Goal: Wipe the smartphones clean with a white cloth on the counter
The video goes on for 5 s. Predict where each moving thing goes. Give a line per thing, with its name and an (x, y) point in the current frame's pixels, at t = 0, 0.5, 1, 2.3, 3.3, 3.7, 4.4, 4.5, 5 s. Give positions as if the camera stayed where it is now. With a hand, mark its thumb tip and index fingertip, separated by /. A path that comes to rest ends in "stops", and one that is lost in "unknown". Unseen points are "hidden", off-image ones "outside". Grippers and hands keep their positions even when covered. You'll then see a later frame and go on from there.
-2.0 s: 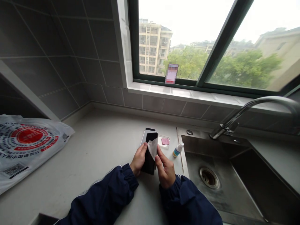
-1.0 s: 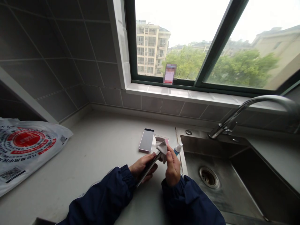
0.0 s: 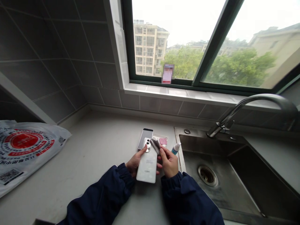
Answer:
white-backed smartphone with oval camera: (148, 161) (147, 156) (140, 150) (144, 154) (143, 150) (147, 163) stops
white cleaning cloth: (156, 145) (150, 148) (144, 151) (143, 155) (144, 156) (155, 148) (150, 148) (152, 148) (149, 149)
left hand: (148, 145)/(161, 159) (144, 142)/(152, 143) (135, 138)/(145, 140) (135, 141)/(149, 140) (133, 140)/(151, 146) (143, 147)/(155, 146) (142, 146)/(153, 144) (143, 147)/(154, 144) (141, 144)/(155, 142)
right hand: (162, 149)/(160, 145) (156, 153)/(154, 147) (151, 161)/(147, 152) (144, 167)/(145, 151) (136, 180)/(137, 159) (141, 168)/(148, 148) (142, 168)/(146, 150) (144, 166)/(149, 148) (146, 165)/(148, 148)

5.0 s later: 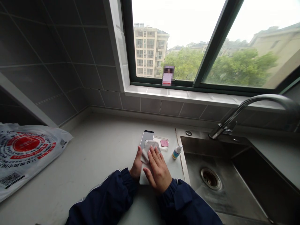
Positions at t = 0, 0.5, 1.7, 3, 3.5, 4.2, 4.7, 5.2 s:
white-backed smartphone with oval camera: (147, 166) (150, 171) (150, 171) (148, 169) (147, 166) (149, 169) (146, 166) (150, 171)
white cleaning cloth: (150, 151) (157, 150) (153, 152) (152, 151) (152, 152) (153, 151) (151, 152) (154, 151)
left hand: (142, 147)/(156, 144) (147, 151)/(157, 147) (147, 150)/(158, 147) (146, 148)/(157, 146) (144, 147)/(158, 147) (145, 148)/(157, 145) (143, 147)/(157, 148) (146, 149)/(158, 147)
right hand: (147, 168)/(149, 151) (150, 163)/(155, 147) (149, 164)/(153, 148) (147, 167)/(150, 149) (148, 166)/(148, 152) (149, 165)/(151, 149) (146, 169)/(146, 154) (150, 162)/(154, 146)

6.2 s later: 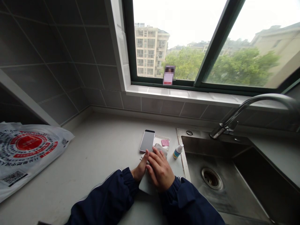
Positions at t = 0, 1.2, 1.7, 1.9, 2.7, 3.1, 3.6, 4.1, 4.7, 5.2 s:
white-backed smartphone with oval camera: (150, 173) (150, 172) (151, 174) (151, 171) (146, 156) (142, 152) (144, 153) (143, 153) (144, 146) (156, 143)
white cleaning cloth: (157, 153) (156, 150) (156, 152) (156, 151) (150, 153) (143, 163) (144, 161) (145, 161) (151, 159) (160, 164)
left hand: (148, 151)/(158, 151) (148, 149)/(163, 150) (150, 150)/(165, 152) (148, 148)/(163, 149) (140, 142)/(155, 141) (133, 140)/(150, 141) (134, 141)/(154, 145) (132, 141)/(151, 146) (133, 140)/(142, 136) (144, 144)/(146, 136)
right hand: (150, 166)/(145, 156) (156, 158)/(159, 144) (158, 157)/(158, 145) (161, 156)/(160, 144) (152, 164)/(149, 154) (141, 178)/(136, 170) (142, 175)/(140, 166) (142, 175)/(140, 165) (153, 165)/(149, 154) (161, 152)/(158, 153)

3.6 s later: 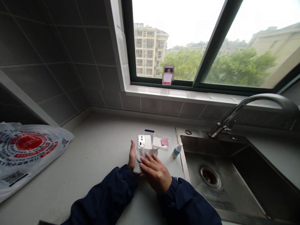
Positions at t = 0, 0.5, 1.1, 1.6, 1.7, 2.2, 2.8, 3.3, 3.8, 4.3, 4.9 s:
white-backed smartphone with oval camera: (144, 153) (143, 152) (143, 145) (155, 142) (156, 142) (160, 143) stops
black-screen smartphone with pale rim: (149, 135) (149, 135) (149, 135) (149, 135) (149, 135) (149, 135) (149, 135) (149, 141) (149, 142) (146, 135) (152, 129)
white cleaning cloth: (144, 160) (145, 160) (151, 158) (159, 163) (159, 163) (160, 163) (160, 167) (159, 169) (158, 170) (158, 170) (167, 153)
left hand: (134, 140)/(154, 144) (132, 141)/(151, 145) (133, 140)/(141, 135) (144, 144)/(145, 135) (144, 143)/(145, 135) (141, 142)/(139, 138) (141, 141)/(139, 138) (145, 143)/(140, 138) (144, 144)/(138, 137) (141, 142)/(139, 135) (145, 145)/(145, 136)
right hand: (142, 174)/(140, 165) (142, 173)/(140, 164) (153, 163)/(149, 153) (161, 151)/(157, 152) (162, 150)/(159, 152) (163, 150)/(163, 149) (161, 154)/(165, 146) (160, 153)/(160, 151) (158, 155)/(157, 156) (159, 152)/(158, 160) (170, 144)/(163, 156)

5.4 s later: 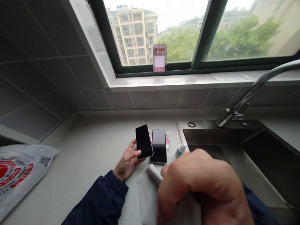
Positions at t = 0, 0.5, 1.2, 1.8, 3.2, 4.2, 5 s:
black-screen smartphone with pale rim: (144, 142) (140, 143) (137, 146) (137, 153) (142, 165) (143, 159) (137, 155)
white cleaning cloth: (157, 197) (150, 168) (142, 144) (143, 142) (146, 155) (144, 157) (138, 160)
left hand: (142, 151)/(140, 138) (138, 151)/(139, 138) (129, 142)/(143, 141) (126, 142)/(142, 139) (131, 155)/(146, 146) (132, 152)/(143, 144) (124, 147)/(137, 140)

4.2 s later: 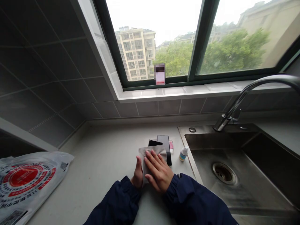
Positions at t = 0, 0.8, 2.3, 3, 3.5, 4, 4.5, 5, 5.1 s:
black-screen smartphone with pale rim: (151, 159) (146, 156) (148, 154) (147, 156) (145, 157) (146, 156) (151, 156) (153, 166) (153, 167)
white cleaning cloth: (151, 159) (146, 162) (149, 161) (149, 163) (148, 164) (148, 164) (151, 159) (155, 155) (155, 157)
left hand: (140, 156)/(149, 149) (133, 151)/(143, 146) (135, 149)/(148, 144) (135, 150)/(149, 146) (136, 150)/(150, 146) (136, 150)/(150, 146) (139, 152)/(151, 146) (147, 159)/(151, 149) (147, 159)/(152, 150)
right hand: (148, 175)/(145, 158) (146, 181)/(140, 169) (148, 178)/(142, 168) (150, 173)/(145, 163) (150, 174)/(144, 164) (150, 174)/(145, 163) (149, 171)/(149, 154) (154, 164)/(156, 147) (153, 167)/(153, 150)

